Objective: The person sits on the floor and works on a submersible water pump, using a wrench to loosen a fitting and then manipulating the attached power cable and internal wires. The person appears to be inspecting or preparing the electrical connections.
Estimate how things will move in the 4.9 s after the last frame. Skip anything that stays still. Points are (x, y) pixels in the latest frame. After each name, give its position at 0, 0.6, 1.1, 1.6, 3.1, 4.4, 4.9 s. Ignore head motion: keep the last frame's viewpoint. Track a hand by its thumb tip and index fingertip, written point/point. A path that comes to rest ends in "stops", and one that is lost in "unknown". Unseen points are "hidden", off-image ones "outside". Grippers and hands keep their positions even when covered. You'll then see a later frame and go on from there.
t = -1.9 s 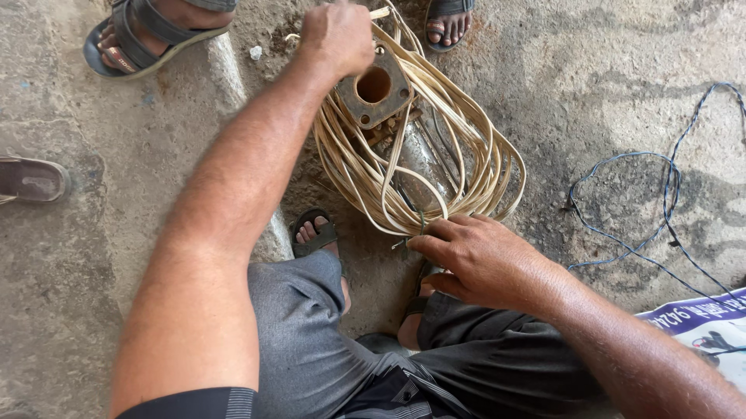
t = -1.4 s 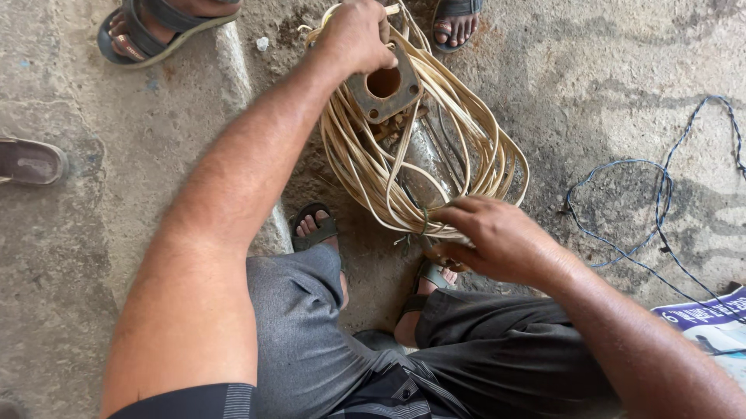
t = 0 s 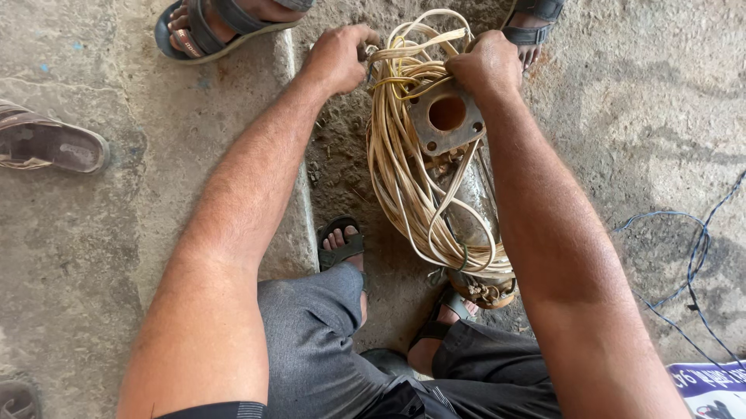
coiled cream power cable: (420, 157) (421, 160) (438, 159) (447, 158) (449, 161) (454, 160) (456, 157)
left hand: (355, 69)/(371, 44) (429, 37)/(433, 33) (431, 41)/(431, 35) (430, 43)/(434, 38) (447, 59)/(450, 52) (441, 54)/(449, 52) (450, 57)/(451, 51)
right hand: (453, 66)/(472, 60) (446, 69)/(463, 57) (446, 55)/(449, 44) (442, 62)/(455, 30) (461, 42)/(468, 38) (453, 49)/(462, 53) (471, 46)/(462, 36)

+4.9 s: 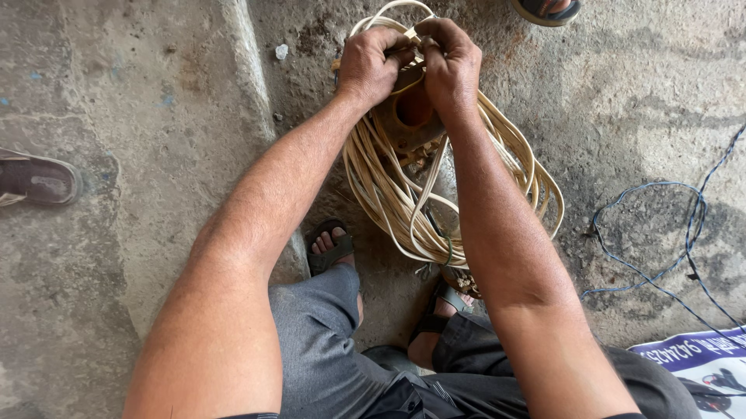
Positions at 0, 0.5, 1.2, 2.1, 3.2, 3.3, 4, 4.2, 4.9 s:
coiled cream power cable: (429, 151) (427, 155) (427, 157) (431, 159) (427, 156) (428, 157) (445, 163) (450, 162) (432, 170)
left hand: (412, 50)/(412, 43) (407, 56)/(404, 49) (403, 63)/(411, 50) (411, 53)/(408, 47) (401, 58)/(412, 51) (403, 54)/(409, 51) (405, 50)/(392, 56) (412, 60)/(400, 48) (358, 84)/(334, 36)
right hand: (431, 36)/(421, 27) (417, 50)/(407, 39) (405, 46)/(415, 47) (416, 44)/(426, 52) (412, 44)/(416, 46) (410, 45)/(413, 47) (432, 161)/(491, 107) (413, 184)/(471, 126) (478, 175)/(515, 138)

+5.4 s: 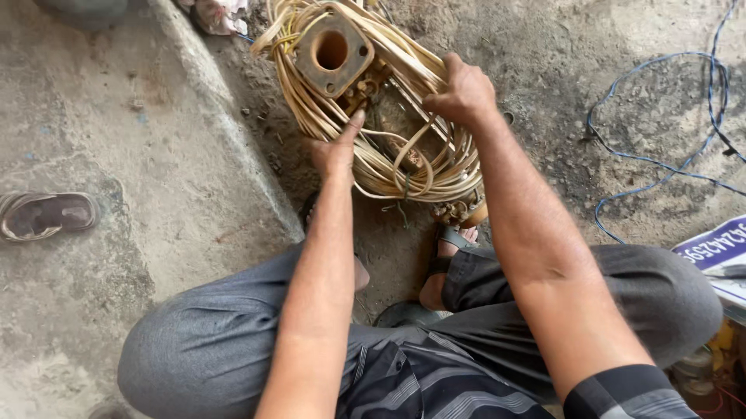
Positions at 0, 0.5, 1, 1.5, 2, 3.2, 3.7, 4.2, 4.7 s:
coiled cream power cable: (379, 105) (378, 104) (377, 102) (394, 107) (395, 103) (402, 126) (394, 127) (394, 124) (393, 119)
strip of whitish insulation tape: hidden hidden hidden hidden hidden (387, 181) (390, 167) (395, 167) (383, 160)
left hand: (362, 119)/(303, 141) (352, 145)/(345, 143) (347, 117)/(298, 106) (365, 52)/(342, 15) (376, 49)/(366, 38) (350, 134)/(355, 118) (364, 147)/(376, 141) (371, 145)/(379, 147) (372, 149)/(373, 151)
right hand: (433, 105)/(445, 73) (432, 115)/(449, 83) (424, 109)/(452, 65) (416, 108)/(462, 66) (419, 107)/(460, 66) (410, 199)/(437, 197) (431, 188)/(451, 177) (408, 178)/(417, 147) (387, 174)/(403, 143)

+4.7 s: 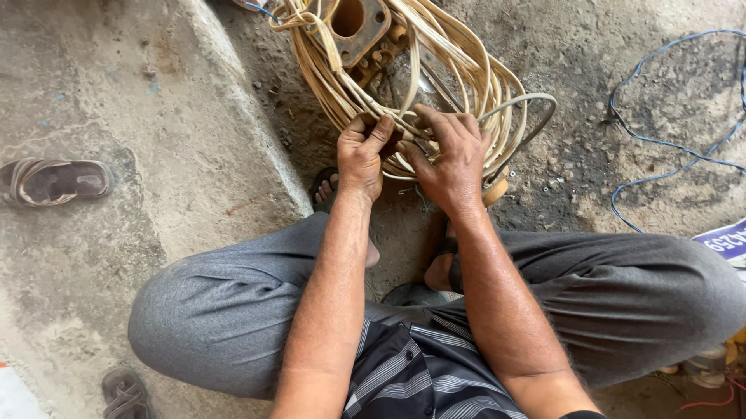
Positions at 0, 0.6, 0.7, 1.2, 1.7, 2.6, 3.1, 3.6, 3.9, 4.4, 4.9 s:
left hand: (385, 119)/(386, 121) (380, 111)/(378, 110) (375, 111)/(378, 106) (364, 113)/(372, 105) (369, 108)/(376, 113) (383, 114)/(388, 116) (385, 121)/(391, 110) (396, 128)/(403, 113) (388, 124)/(394, 105) (388, 125)/(395, 108) (386, 117)/(397, 115)
right hand: (400, 144)/(417, 112) (398, 154)/(407, 121) (396, 157)/(406, 121) (422, 131)/(443, 98) (422, 130)/(426, 111) (416, 132)/(426, 110) (439, 118)/(461, 102) (438, 123)/(446, 91) (421, 139)/(432, 112) (427, 131)/(440, 111) (431, 126)/(429, 117)

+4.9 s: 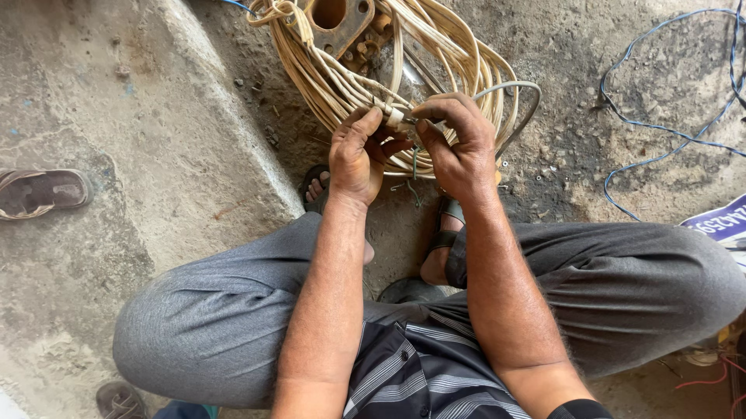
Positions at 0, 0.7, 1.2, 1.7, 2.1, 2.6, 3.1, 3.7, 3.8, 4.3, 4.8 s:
left hand: (374, 113)/(385, 111) (383, 117)/(394, 115) (384, 118)/(380, 94) (386, 128)/(393, 114) (386, 122)/(387, 119) (395, 127)/(394, 120) (386, 116)/(392, 113) (384, 121)/(388, 113) (386, 122)/(389, 113) (388, 123)/(387, 109) (381, 118)/(386, 118)
right hand: (421, 121)/(419, 112) (406, 115)/(405, 108) (398, 120)/(405, 100) (404, 111)/(408, 105) (409, 136)/(403, 119) (407, 120)/(404, 111) (414, 119)/(411, 107) (402, 137)/(405, 107) (397, 133)/(405, 107) (407, 115)/(409, 112) (404, 134)/(410, 105)

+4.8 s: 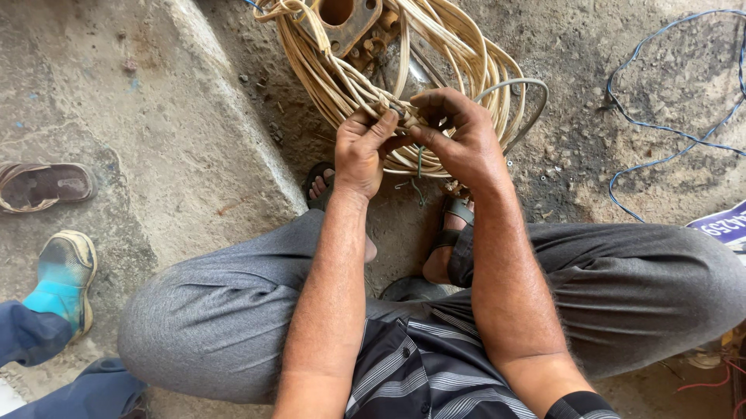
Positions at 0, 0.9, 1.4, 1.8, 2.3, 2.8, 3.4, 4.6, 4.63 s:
strip of whitish insulation tape: (408, 118) (394, 113) (401, 103) (398, 113) (388, 122) (380, 115) (381, 108) (555, 37) (555, 37)
left hand: (387, 116)/(392, 116) (370, 116)/(382, 118) (397, 117)/(396, 110) (376, 111)/(382, 97) (359, 116)/(338, 104) (360, 107)/(366, 108) (373, 106)/(381, 110) (342, 89)/(347, 112) (343, 90)/(349, 112)
right hand: (410, 132)/(417, 103) (399, 123)/(404, 117) (412, 108)/(412, 108) (407, 115)/(407, 113) (398, 117)/(399, 119) (387, 126)/(375, 98) (386, 116)/(392, 116) (409, 116)/(401, 107) (404, 120)/(397, 112)

